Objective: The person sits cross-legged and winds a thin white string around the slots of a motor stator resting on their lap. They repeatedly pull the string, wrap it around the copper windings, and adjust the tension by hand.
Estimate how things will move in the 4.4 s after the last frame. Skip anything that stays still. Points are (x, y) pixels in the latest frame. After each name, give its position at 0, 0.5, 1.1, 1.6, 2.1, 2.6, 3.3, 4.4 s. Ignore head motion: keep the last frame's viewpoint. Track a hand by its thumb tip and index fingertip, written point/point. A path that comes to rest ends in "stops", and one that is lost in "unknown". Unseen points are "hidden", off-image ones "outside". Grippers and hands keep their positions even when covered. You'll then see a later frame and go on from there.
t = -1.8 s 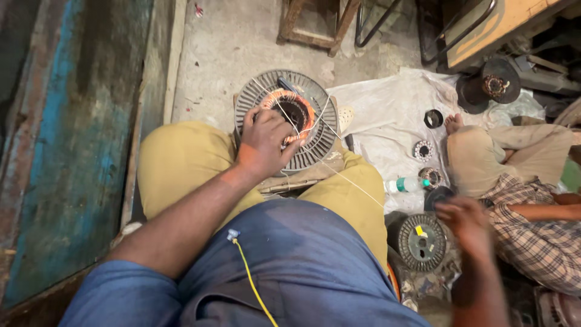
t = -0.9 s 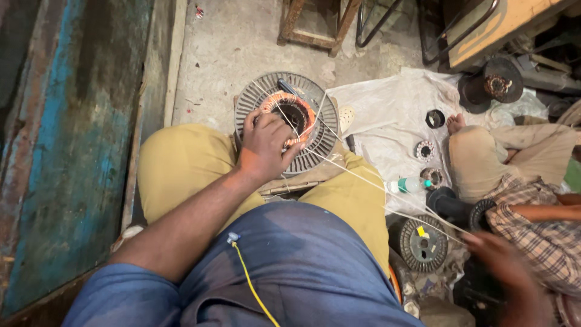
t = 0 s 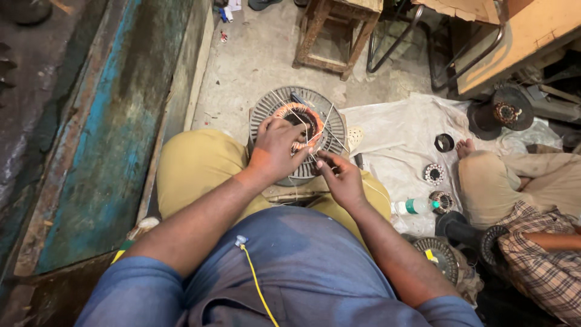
thin white string: (313, 154) (306, 153) (307, 155) (304, 113) (302, 143) (362, 192) (370, 199) (409, 227)
left hand: (308, 151)/(305, 127) (301, 104)/(286, 75) (322, 83)/(303, 82) outside (272, 34)/(274, 16) (324, 134)/(335, 118) (292, 146)/(320, 103) (304, 139)/(322, 120)
right hand: (315, 161)/(316, 149) (316, 174)/(315, 170) (321, 188)/(319, 184) (324, 191)/(322, 188) (343, 196)/(342, 194) (496, 274)/(495, 273) (504, 280)/(504, 280) outside

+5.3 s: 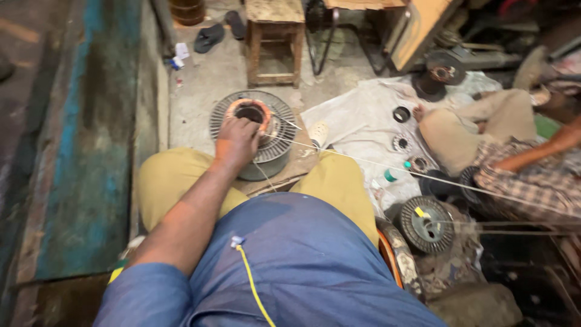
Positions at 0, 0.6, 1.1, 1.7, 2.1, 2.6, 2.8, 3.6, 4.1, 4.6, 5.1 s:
copper-wound motor stator: (249, 117) (248, 120) (248, 120) (248, 120) (248, 120) (248, 120) (248, 120) (248, 120) (249, 121) (253, 123) (264, 131)
thin white string: (390, 167) (400, 168) (318, 188) (290, 183) (285, 179) (294, 185) (296, 182) (284, 177) (301, 176) (300, 170) (294, 162)
left hand: (263, 133)/(259, 129) (279, 160)/(285, 146) (276, 174)/(282, 164) (291, 185)/(291, 177) (279, 181)/(281, 176) (284, 184)/(284, 177) (284, 187)/(282, 180) (266, 142)/(264, 139) (260, 147)/(219, 95) (266, 147)/(237, 102) (275, 159)/(260, 115)
right hand: (571, 173)/(573, 173) outside unknown

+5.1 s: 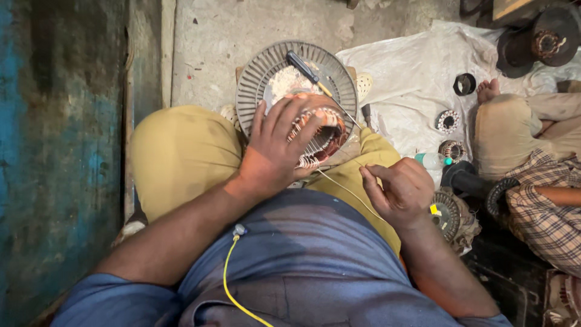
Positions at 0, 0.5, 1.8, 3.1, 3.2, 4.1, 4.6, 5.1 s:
copper-wound motor stator: (316, 130) (324, 138) (324, 137) (302, 108) stops
thin white string: (345, 189) (337, 185) (334, 185) (335, 186) (330, 183) (320, 157) (313, 146) (304, 163)
left hand: (317, 168)/(320, 114) (316, 174)/(336, 139) (318, 173)/(337, 138) (311, 140)/(288, 64) (310, 141)/(289, 64) (315, 124)/(321, 116) (312, 126)/(320, 121) (312, 127)/(318, 121)
right hand: (363, 167)/(372, 170) (350, 182)/(358, 183) (337, 179)/(338, 173) (317, 145)/(330, 99) (321, 152)/(338, 103) (331, 171)/(332, 139) (320, 156)/(320, 140) (298, 176)/(300, 171)

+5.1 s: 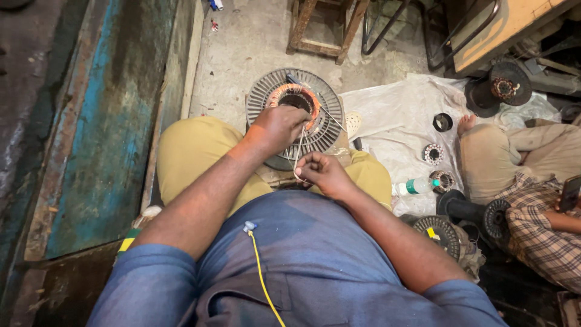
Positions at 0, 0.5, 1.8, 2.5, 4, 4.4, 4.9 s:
thin white string: (299, 154) (304, 143) (341, 160) (327, 162) (301, 177) (292, 184) (329, 159)
left hand: (305, 122)/(309, 117) (304, 125)/(308, 119) (321, 114)/(320, 115) (270, 130)/(266, 119) (293, 170)/(290, 147) (274, 149)/(279, 128) (298, 148)/(298, 135)
right hand: (295, 167)/(296, 164) (309, 152)/(310, 136) (373, 199)/(371, 197) (442, 211)/(440, 205) (317, 157)/(319, 156) (363, 170)/(365, 169) (461, 218)/(470, 219)

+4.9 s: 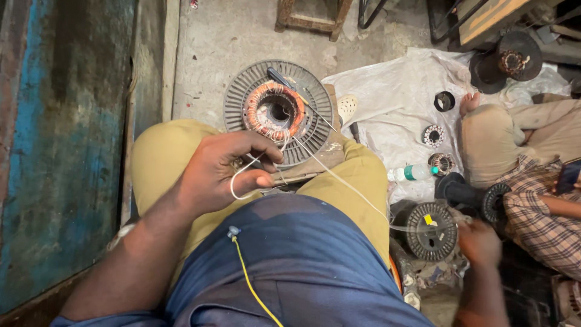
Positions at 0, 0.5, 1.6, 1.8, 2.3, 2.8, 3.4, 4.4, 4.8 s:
thin white string: (318, 163) (312, 152) (298, 115) (289, 103) (283, 106) (282, 106) (299, 138) (303, 134) (296, 123)
left hand: (269, 182)/(273, 156) (263, 140)/(295, 140) (254, 99)/(259, 63) (289, 148)/(283, 120) (293, 144)/(283, 131) (293, 141)/(284, 129) (291, 144)/(290, 127) (289, 138)/(293, 126) (289, 142)/(295, 126)
right hand: (459, 216)/(468, 215) (334, 164)/(332, 149) (308, 137)/(309, 132) (303, 132)/(305, 126) (301, 126)/(303, 123) (299, 126)/(304, 125) (288, 115)/(298, 114) (323, 149)/(320, 140) (301, 145)/(307, 139)

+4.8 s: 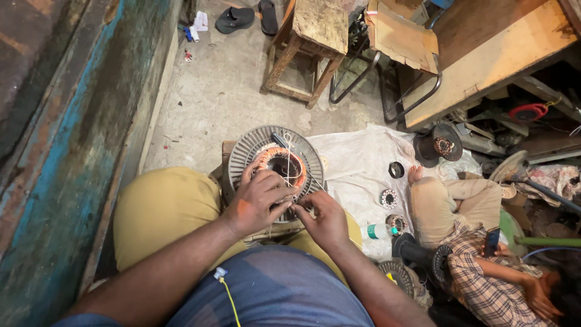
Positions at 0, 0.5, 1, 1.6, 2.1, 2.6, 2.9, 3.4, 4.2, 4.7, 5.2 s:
thin white string: (292, 186) (291, 187) (299, 197) (324, 220) (305, 206) (300, 201) (346, 219) (304, 242) (294, 212) stops
left hand: (288, 204)/(296, 190) (288, 205)/(296, 190) (288, 205)/(295, 191) (289, 205)/(295, 191) (288, 208)/(295, 193) (285, 213)/(294, 193) (286, 213)/(293, 195) (286, 209)/(293, 194) (290, 207)/(294, 178) (288, 212)/(293, 149) (282, 207)/(297, 165)
right hand: (295, 207)/(302, 202) (295, 209)/(304, 205) (300, 206)/(308, 197) (375, 222)/(376, 221) (334, 210)/(330, 200) (318, 212)/(322, 209) (431, 246)/(438, 253) (317, 222)/(320, 206) (299, 227)/(288, 223) (305, 232)/(299, 235) (302, 230)/(297, 230)

